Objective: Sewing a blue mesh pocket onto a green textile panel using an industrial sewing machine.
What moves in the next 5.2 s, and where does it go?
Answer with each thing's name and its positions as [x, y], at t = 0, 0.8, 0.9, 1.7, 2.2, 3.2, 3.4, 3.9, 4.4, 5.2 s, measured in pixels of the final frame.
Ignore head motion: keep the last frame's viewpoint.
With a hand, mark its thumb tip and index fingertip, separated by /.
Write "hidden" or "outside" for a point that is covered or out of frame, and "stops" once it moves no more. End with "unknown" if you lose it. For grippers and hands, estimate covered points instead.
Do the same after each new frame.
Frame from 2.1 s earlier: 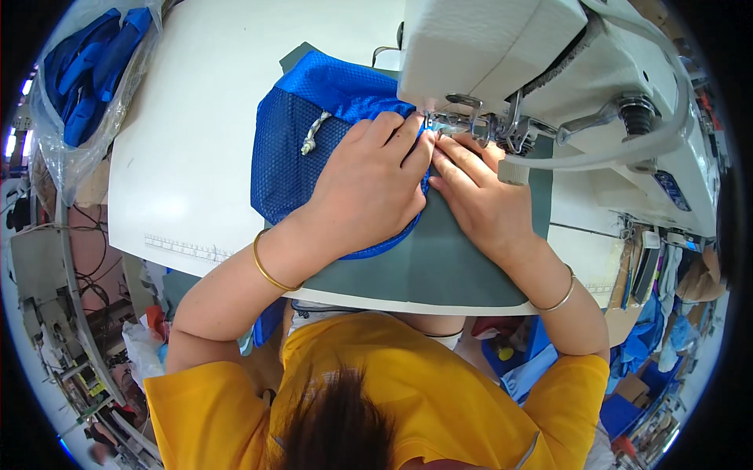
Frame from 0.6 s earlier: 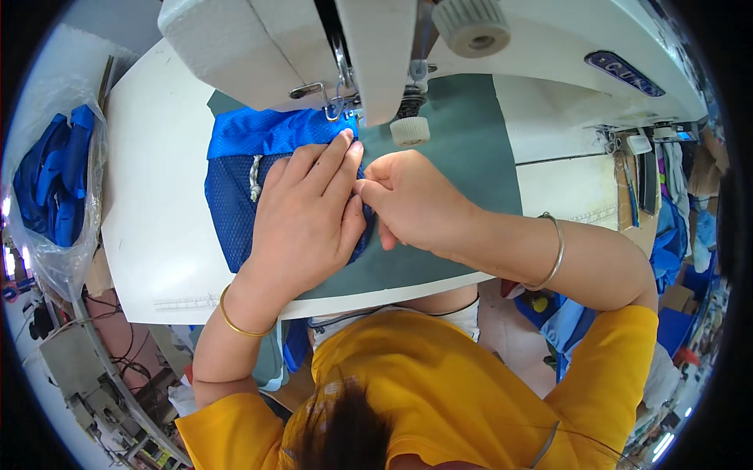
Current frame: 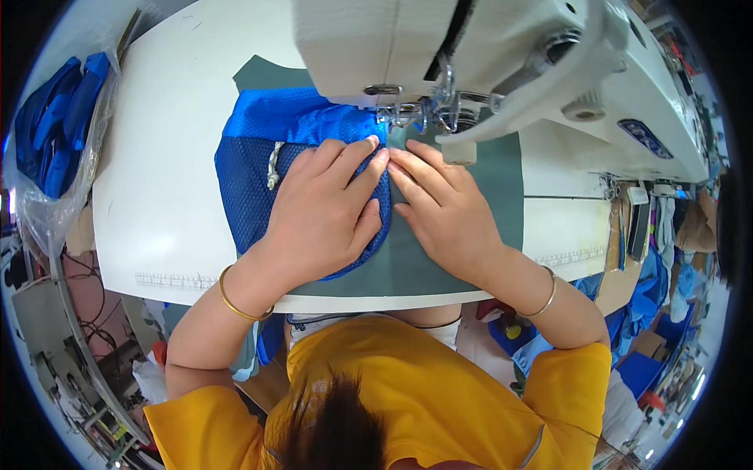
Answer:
blue mesh pocket with drawstring: [300, 176] [296, 158] [296, 156] [308, 160] [306, 154] [306, 159] [301, 159] [302, 161] [309, 162] [317, 149]
green textile panel: [400, 206] [400, 191] [400, 190] [404, 196] [410, 195] [430, 175] [430, 175] [430, 175] [430, 175] [421, 179]
left hand: [369, 204]/[384, 155] [370, 180]/[377, 137] [371, 179]/[377, 136] [328, 235]/[351, 218] [309, 202]/[335, 179] [325, 218]/[331, 195] [349, 227]/[335, 192] [325, 220]/[322, 198] [321, 217]/[325, 199] [300, 190]/[295, 177]
right hand: [402, 210]/[388, 164] [409, 184]/[391, 146] [408, 183]/[390, 145] [422, 191]/[410, 161] [402, 198]/[389, 168] [365, 213]/[352, 185] [361, 215]/[350, 185] [359, 190]/[350, 167] [361, 217]/[364, 203] [398, 258]/[394, 240]

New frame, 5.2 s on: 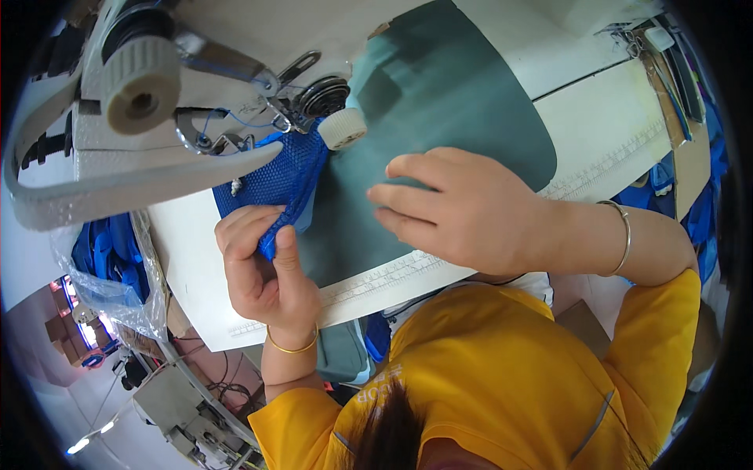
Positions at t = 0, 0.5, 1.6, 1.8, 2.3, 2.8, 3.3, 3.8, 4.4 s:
green textile panel: [400, 147] [401, 145] [376, 160] [366, 157] stops
left hand: [285, 224]/[273, 217] [254, 222]/[244, 213] [233, 211]/[236, 202] [243, 216]/[244, 206] [261, 223]/[257, 209] [247, 218]/[248, 208] [234, 201]/[241, 191] [236, 207]/[240, 197] [315, 249]/[299, 224]
right hand: [422, 234]/[409, 219] [436, 241]/[410, 216] [431, 235]/[411, 215] [405, 210]/[384, 192] [339, 181]/[345, 178] [341, 176]/[343, 172] [355, 160]/[368, 161] [361, 160]/[370, 162] [361, 212]/[337, 202]

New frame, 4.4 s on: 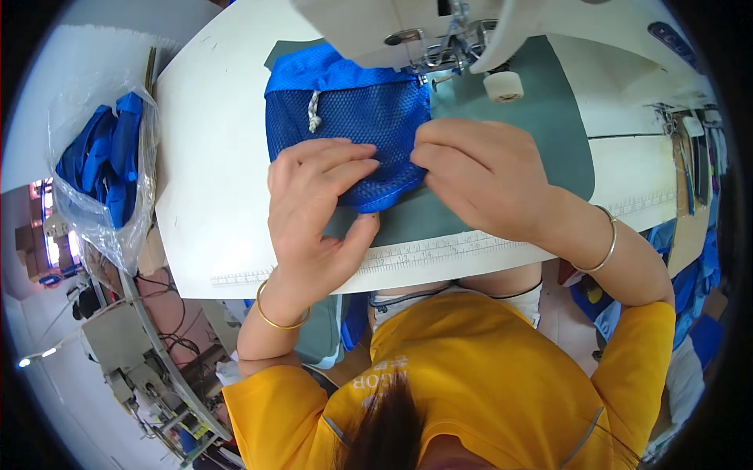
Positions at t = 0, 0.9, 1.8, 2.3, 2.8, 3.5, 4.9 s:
blue mesh pocket with drawstring: [347, 123] [349, 132] [349, 132] [353, 129] [356, 127] [361, 131] [370, 150]
green textile panel: [447, 123] [447, 123] [447, 123] [447, 123] [455, 134] [461, 137] [462, 154]
left hand: [364, 204]/[367, 170] [382, 204]/[369, 187] [391, 213]/[364, 194] [415, 230]/[368, 186] [413, 198]/[386, 164] [400, 195]/[409, 179] [430, 229]/[441, 205]
right hand: [430, 179]/[416, 160] [446, 172]/[432, 158] [438, 174]/[420, 151] [432, 177]/[418, 159] [473, 202]/[469, 188] [468, 206]/[465, 184] [486, 231]/[488, 206]

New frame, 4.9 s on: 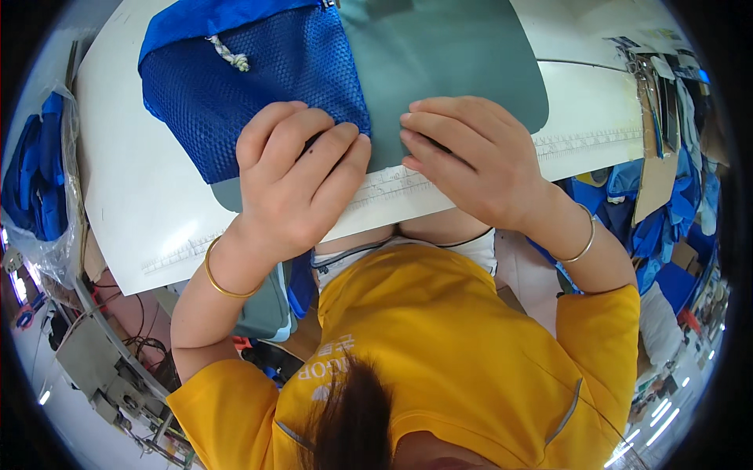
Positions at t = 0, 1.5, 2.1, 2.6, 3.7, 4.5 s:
blue mesh pocket with drawstring: [265, 88] [257, 77] [265, 88] [263, 83] [245, 48] [241, 51]
green textile panel: [376, 76] [385, 58] [368, 52] [369, 62] [358, 29] [357, 28]
left hand: [348, 171]/[356, 140] [346, 107]/[361, 74] [345, 121]/[354, 79] [349, 114]/[358, 72] [335, 62]/[335, 31] [339, 99]/[344, 74]
right hand: [420, 168]/[417, 137] [402, 163]/[378, 134] [400, 173]/[378, 134] [403, 168]/[381, 126] [385, 91]/[363, 69] [393, 107]/[378, 69]

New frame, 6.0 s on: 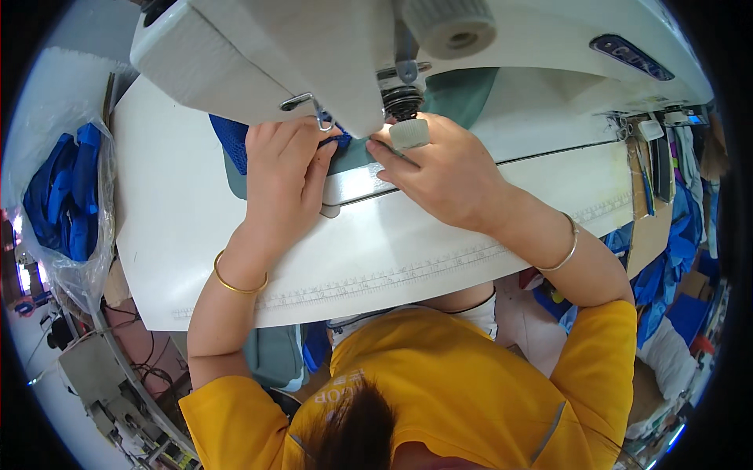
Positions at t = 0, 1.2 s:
left hand: [325, 149]/[326, 130] [341, 162]/[350, 148]

